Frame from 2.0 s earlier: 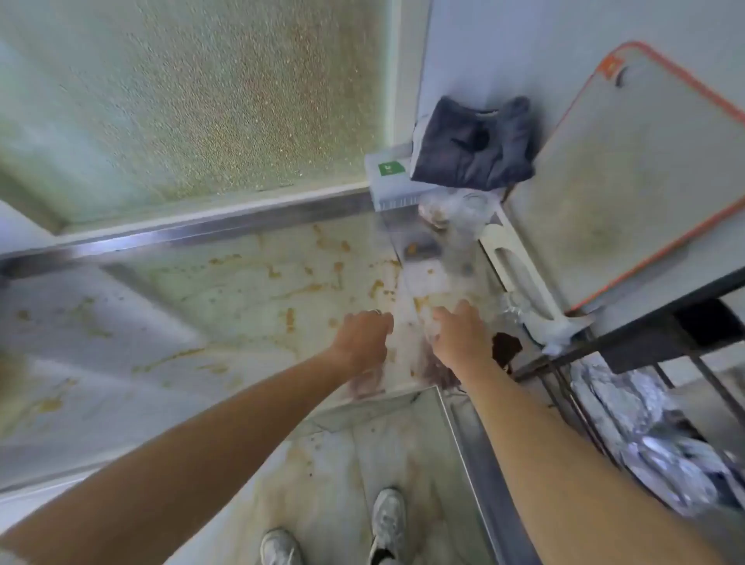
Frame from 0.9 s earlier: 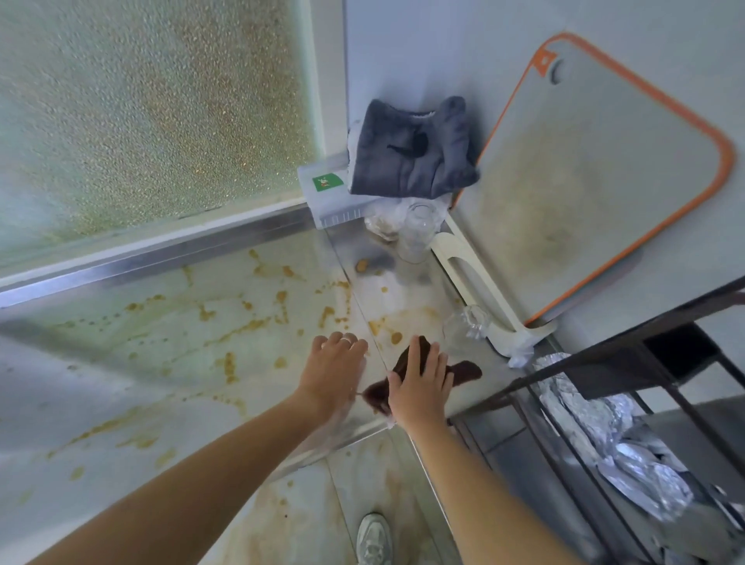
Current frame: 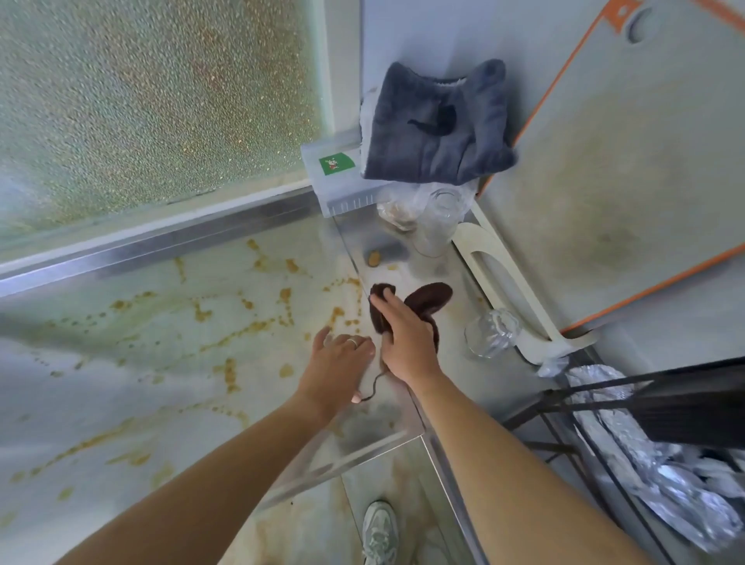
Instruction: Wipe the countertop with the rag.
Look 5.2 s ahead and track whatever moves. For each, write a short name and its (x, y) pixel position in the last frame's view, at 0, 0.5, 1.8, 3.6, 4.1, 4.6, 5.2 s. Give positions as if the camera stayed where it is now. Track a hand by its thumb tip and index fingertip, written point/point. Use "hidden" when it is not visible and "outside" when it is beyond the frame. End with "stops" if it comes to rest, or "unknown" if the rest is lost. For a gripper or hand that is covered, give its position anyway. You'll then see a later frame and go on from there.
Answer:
dark brown rag: (409, 312) (443, 366) (409, 331) (439, 311) (449, 346) (460, 385) (477, 349)
small clear faceted glass: (491, 333) (491, 333) (491, 333) (491, 333) (514, 363) (490, 314) (457, 262)
left hand: (359, 394)/(365, 346) (358, 397)/(364, 352) (351, 421)/(358, 363) (373, 350)/(379, 342) (507, 390)/(529, 329) (489, 327)/(503, 297) (451, 269)/(455, 240)
right hand: (389, 334)/(376, 295) (403, 368)/(434, 339) (385, 342)/(381, 313) (414, 314)/(428, 277) unknown

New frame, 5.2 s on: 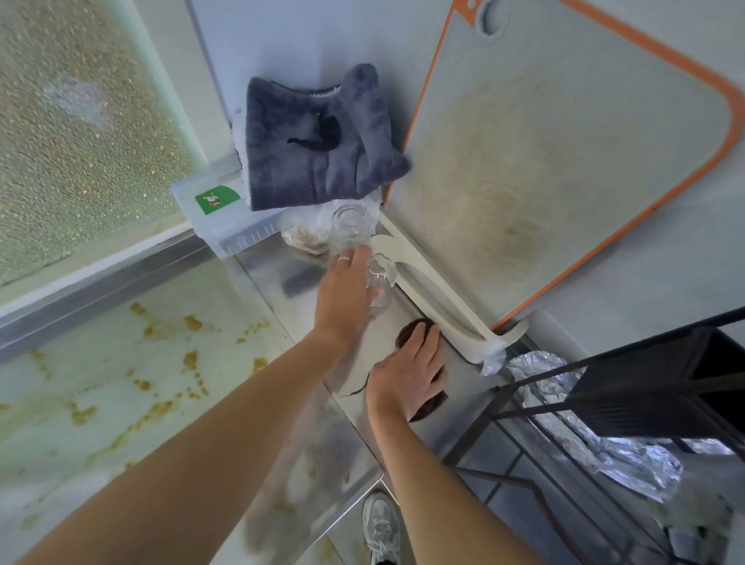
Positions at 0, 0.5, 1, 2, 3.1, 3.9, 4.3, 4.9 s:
dark brown rag: (419, 365) (396, 378) (351, 396) (283, 322) (336, 440) (331, 460) (227, 495) (265, 376)
left hand: (374, 289)/(371, 257) (329, 354)/(335, 332) (274, 434)/(277, 403) (216, 426)/(198, 403) (213, 521)/(213, 487) (184, 539)/(188, 515) (154, 515)/(157, 491) (141, 465)/(126, 435)
right hand: (390, 363)/(417, 332) (378, 384)/(385, 345) (335, 408)/(326, 366) (268, 341)/(258, 303) (321, 459)/(320, 408) (319, 479)/(313, 428) (226, 512)/(207, 464) (247, 397)/(249, 352)

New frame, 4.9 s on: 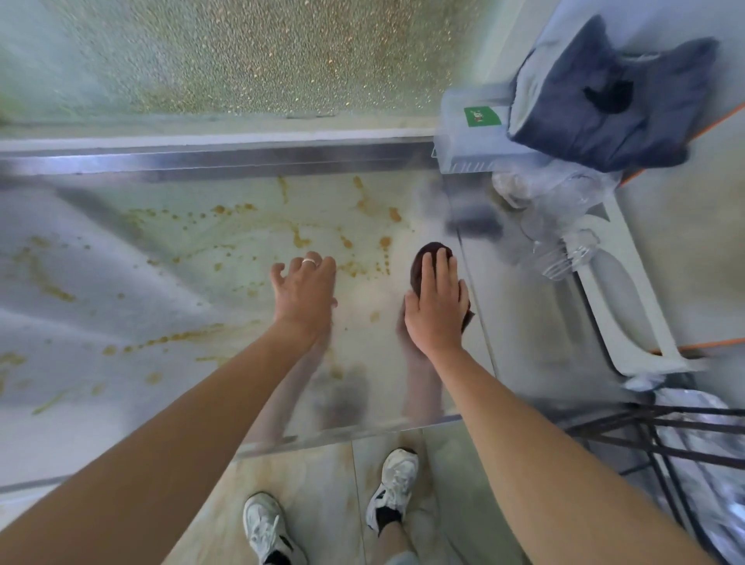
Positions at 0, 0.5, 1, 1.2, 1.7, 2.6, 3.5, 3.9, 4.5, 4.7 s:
dark brown rag: (436, 283) (374, 303) (428, 249) (394, 231) (394, 245) (304, 221) (281, 202) (262, 255) (343, 238) (300, 253)
left hand: (326, 297)/(328, 270) (327, 291)/(331, 272) (321, 275)/(329, 271) (324, 273)/(328, 272) (311, 258)/(316, 251) (297, 264)/(283, 226) (251, 266)/(245, 229) (255, 268)/(233, 229) (257, 299)/(249, 245) (261, 303)/(246, 246)
right hand: (416, 292)/(432, 258) (368, 324)/(354, 285) (412, 253)/(434, 220) (380, 238)/(386, 200) (391, 256)/(390, 223) (305, 231)/(283, 208) (281, 211)/(264, 180) (272, 250)/(242, 237) (347, 249)/(342, 213) (309, 271)/(295, 233)

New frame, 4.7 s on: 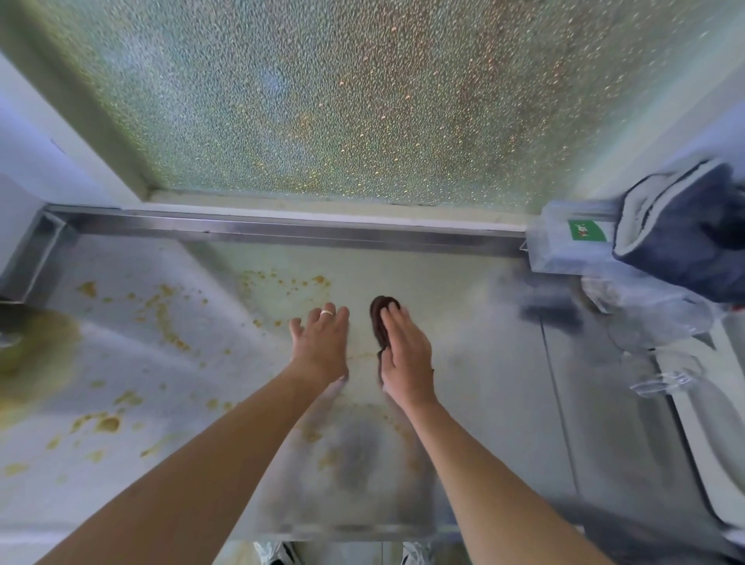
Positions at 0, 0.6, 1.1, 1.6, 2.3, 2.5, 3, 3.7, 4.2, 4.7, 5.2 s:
dark brown rag: (388, 331) (412, 368) (403, 399) (413, 413) (260, 411) (357, 405) (231, 412) (340, 303) (247, 313) (406, 287) (340, 255)
left hand: (346, 375)/(340, 319) (325, 377)/(329, 340) (318, 407)/(325, 379) (272, 404)/(279, 372) (247, 446)/(246, 372) (228, 443)/(231, 358) (222, 434)/(215, 361) (223, 337)/(233, 311) (230, 328)/(232, 317) (277, 301)/(281, 284) (282, 284)/(286, 274)
right hand: (393, 349)/(386, 312) (425, 380)/(420, 341) (392, 414)/(398, 372) (413, 435)/(415, 398) (265, 424)/(259, 398) (361, 420)/(370, 384) (231, 430)/(222, 400) (336, 313)/(346, 284) (248, 326)/(241, 308) (406, 295)/(420, 273) (333, 273)/(337, 248)

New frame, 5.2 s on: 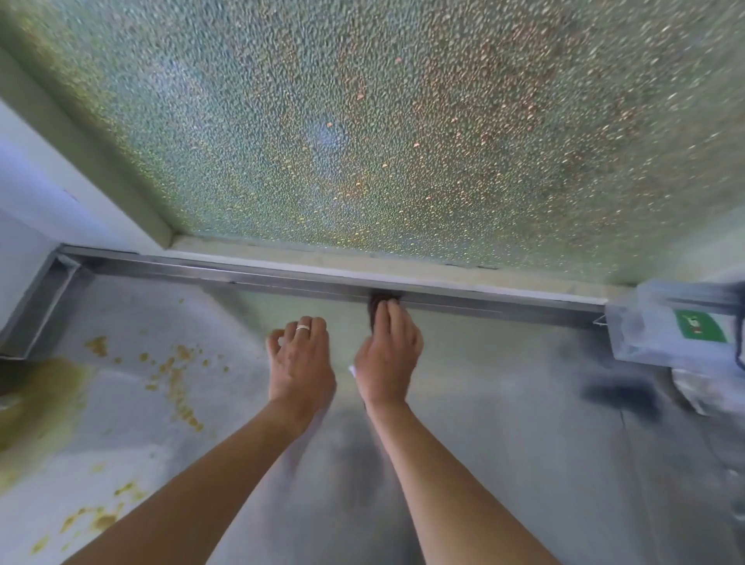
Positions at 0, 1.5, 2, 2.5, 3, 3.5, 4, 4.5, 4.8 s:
dark brown rag: (382, 320) (445, 326) (312, 317) (243, 379) (260, 356) (163, 467) (267, 422) (107, 558) (150, 462)
left hand: (314, 353)/(319, 340) (328, 347)/(323, 330) (230, 351)/(230, 336) (205, 380)/(208, 362) (168, 422)/(173, 392) (137, 456)/(145, 428) (111, 466)/(125, 439) (94, 461)/(115, 436) (109, 451)/(123, 421)
right hand: (373, 341)/(379, 310) (434, 330)/(455, 316) (305, 327)/(323, 301) (252, 368)/(241, 346) (261, 374)/(255, 333) (178, 467)/(150, 447) (269, 456)/(280, 400) (122, 525)/(86, 502) (178, 443)/(158, 422)

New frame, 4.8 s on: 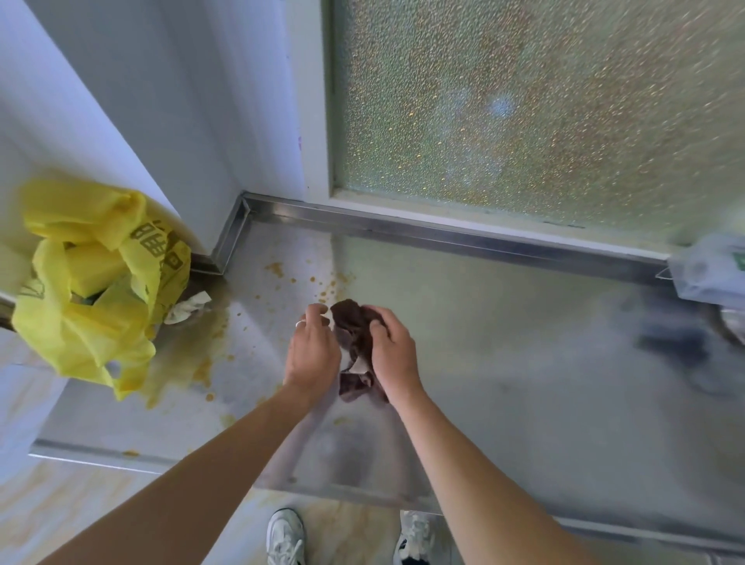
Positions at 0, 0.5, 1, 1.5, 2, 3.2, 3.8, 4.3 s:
dark brown rag: (355, 338) (371, 329) (355, 327) (430, 285) (376, 255) (273, 310) (347, 282) (288, 337)
left hand: (322, 330)/(326, 312) (369, 321)/(377, 309) (305, 313)/(311, 297) (276, 296)/(281, 282) (272, 297)/(286, 287) (233, 319)/(239, 300) (246, 315)/(252, 302) (247, 318)/(254, 309)
right hand: (376, 325)/(360, 310) (374, 290)/(360, 283) (326, 332)/(363, 298) (414, 284)/(440, 267) (363, 260)/(374, 233) (277, 305)/(249, 304) (352, 294)/(354, 265) (298, 343)/(278, 321)

